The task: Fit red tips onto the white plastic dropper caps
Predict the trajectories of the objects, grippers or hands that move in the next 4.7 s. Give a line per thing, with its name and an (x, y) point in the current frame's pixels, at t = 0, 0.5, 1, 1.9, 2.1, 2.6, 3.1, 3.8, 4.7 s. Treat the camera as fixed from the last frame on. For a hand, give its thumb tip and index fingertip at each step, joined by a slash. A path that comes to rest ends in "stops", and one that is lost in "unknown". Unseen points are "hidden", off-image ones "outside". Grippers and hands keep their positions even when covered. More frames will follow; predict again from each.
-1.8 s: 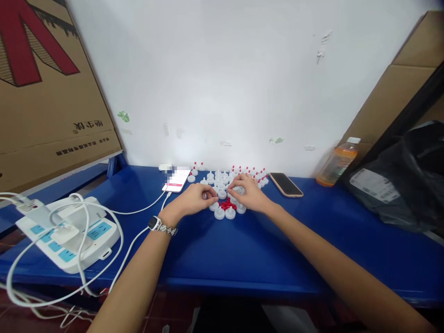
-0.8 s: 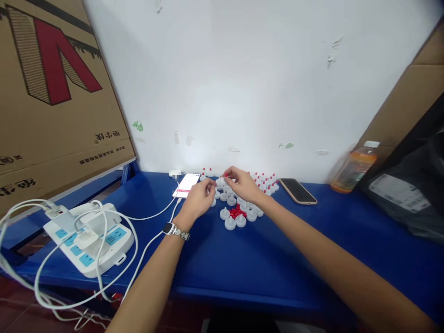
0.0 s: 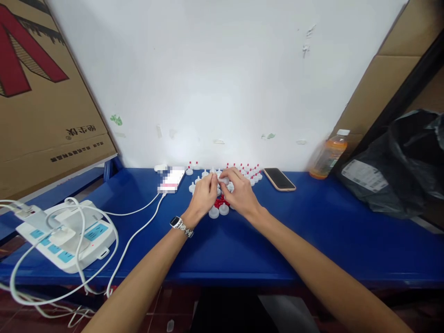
white plastic dropper cap: (224, 181) (236, 176) (229, 182) hidden hidden hidden hidden hidden hidden
white plastic dropper cap: (189, 171) (189, 171) (189, 171) (189, 171) (188, 171) (201, 176) (223, 182) (221, 180) (237, 178)
small red tip: (189, 166) (189, 166) (189, 166) (189, 166) (188, 165) (200, 170) (218, 177) hidden hidden
left hand: (216, 175)/(217, 187) (203, 168)/(205, 182) (208, 182)/(210, 189) (194, 186)/(195, 185) (192, 186)/(195, 189) (200, 174)/(200, 175) (219, 180)/(218, 186) (213, 173)/(214, 188) (217, 184)/(220, 191)
right hand: (224, 182)/(219, 180) (233, 180)/(229, 173) (227, 181)/(226, 180) (197, 168)/(198, 168) (188, 171)/(191, 170) (204, 172)/(203, 170) (221, 186)/(218, 179) (219, 182)/(214, 178) (231, 179)/(230, 178)

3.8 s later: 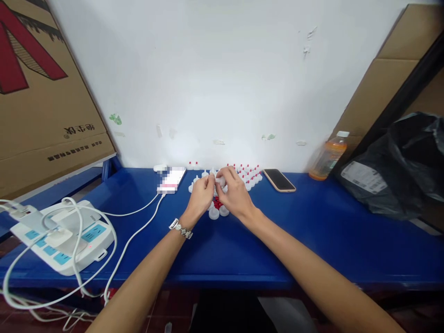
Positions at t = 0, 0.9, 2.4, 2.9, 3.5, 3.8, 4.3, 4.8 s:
white plastic dropper cap: (222, 180) (237, 179) hidden hidden hidden hidden hidden hidden
white plastic dropper cap: (196, 167) (196, 167) (196, 167) (215, 181) (230, 178) (237, 178) (213, 177) (206, 181)
small red tip: (196, 163) (196, 163) (196, 162) (216, 174) hidden hidden hidden hidden
left hand: (214, 174)/(215, 189) (218, 184)/(221, 191) (197, 182)/(196, 189) (217, 180)/(214, 183) (201, 169)/(205, 182) (219, 187)/(217, 193) (198, 183)/(199, 187) (200, 186)/(200, 190)
right hand: (220, 183)/(215, 179) (232, 180)/(231, 178) (197, 164)/(199, 162) (219, 179)/(217, 177) (232, 180)/(228, 175) (235, 177)/(232, 174) (214, 177)/(213, 177) (210, 180)/(207, 181)

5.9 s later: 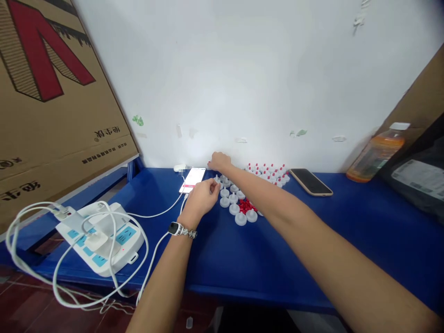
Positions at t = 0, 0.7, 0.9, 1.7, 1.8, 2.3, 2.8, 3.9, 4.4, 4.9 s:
white plastic dropper cap: (211, 167) (246, 181) (258, 187) (261, 179) (252, 179) (230, 181) hidden hidden hidden hidden
white plastic dropper cap: hidden hidden hidden hidden hidden hidden (231, 184) (272, 190) (272, 185) (283, 186)
left hand: (220, 184)/(218, 192) (247, 181)/(243, 179) (256, 184)/(252, 187) (241, 185)/(241, 188) (232, 182)/(232, 186) (227, 188)/(227, 183) (226, 188)/(226, 190) (270, 191)/(264, 191) (266, 180)/(263, 192) (254, 191)/(249, 195)
right hand: (211, 164)/(214, 160) (246, 180)/(242, 178) (256, 188)/(249, 185) (258, 180)/(255, 178) (250, 179)/(248, 179) (229, 180)/(229, 181) (229, 182)/(228, 182) (270, 193)/(264, 187) (271, 189)/(266, 181) (280, 186)/(280, 185)

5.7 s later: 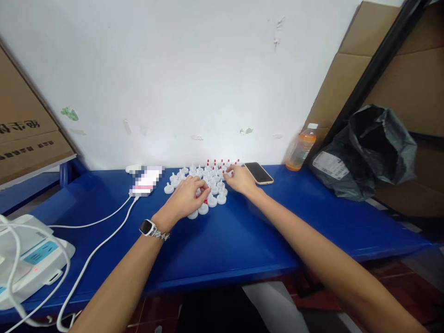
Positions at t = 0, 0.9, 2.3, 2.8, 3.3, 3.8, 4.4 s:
white plastic dropper cap: (227, 177) (209, 186) (207, 183) (210, 179) (210, 185) (206, 182) (217, 178)
left hand: (211, 190)/(208, 195) (204, 184)/(202, 192) (202, 178)/(200, 191) (202, 170)/(200, 188) (204, 180)/(202, 190) (202, 173)/(203, 189) (203, 191)/(203, 194)
right hand: (226, 176)/(227, 174) (207, 188)/(203, 183) (206, 185)/(202, 176) (209, 182)/(204, 175) (207, 186)/(204, 178) (206, 185)/(200, 179) (213, 177)/(213, 176)

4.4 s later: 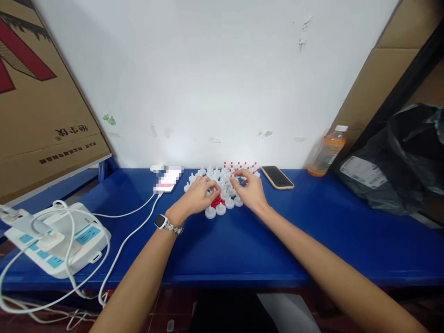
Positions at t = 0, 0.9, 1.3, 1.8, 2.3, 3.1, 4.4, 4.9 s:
white plastic dropper cap: (236, 179) (221, 163) hidden hidden hidden hidden hidden hidden
white plastic dropper cap: hidden hidden (230, 172) (228, 183) (244, 171) (229, 173) hidden hidden
white plastic dropper cap: hidden hidden hidden hidden hidden hidden (228, 183) (252, 175)
left hand: (222, 191)/(221, 194) (218, 186)/(217, 194) (222, 187)/(221, 194) (224, 183)/(223, 188) (214, 176)/(211, 187) (223, 192)/(220, 197) (223, 179)/(222, 189) (212, 176)/(207, 188)
right hand: (232, 178)/(231, 177) (222, 159)/(221, 159) (231, 168)/(231, 169) (226, 188)/(223, 179) (241, 173)/(240, 170) (230, 172)/(229, 173) (227, 186)/(224, 181) (249, 175)/(250, 173)

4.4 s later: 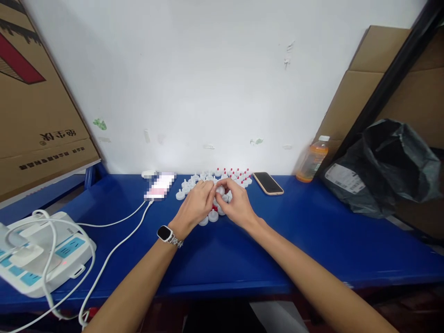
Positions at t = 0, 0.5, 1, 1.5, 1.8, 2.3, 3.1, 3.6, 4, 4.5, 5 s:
white plastic dropper cap: (221, 190) (244, 181) (239, 193) (238, 195) hidden hidden hidden hidden hidden hidden hidden
white plastic dropper cap: hidden hidden hidden (243, 185) (233, 185) (223, 188) (225, 195) (222, 187) (225, 191) (243, 183) (236, 180)
left hand: (215, 186)/(214, 196) (204, 183)/(200, 195) (215, 197)/(212, 202) (229, 189)/(224, 195) (229, 186)/(226, 187) (218, 183)/(217, 193) (223, 191)/(219, 200) (217, 180)/(214, 196) (221, 186)/(219, 197) (214, 194)/(214, 199) (220, 188)/(211, 201)
right hand: (219, 192)/(216, 188) (241, 181)/(242, 180) (241, 194)/(238, 192) (242, 185)/(243, 184) (234, 186)/(231, 183) (222, 190)/(218, 186) (221, 197)/(221, 181) (223, 191)/(217, 185) (224, 194)/(220, 182) (238, 182)/(239, 182) (236, 178)/(234, 179)

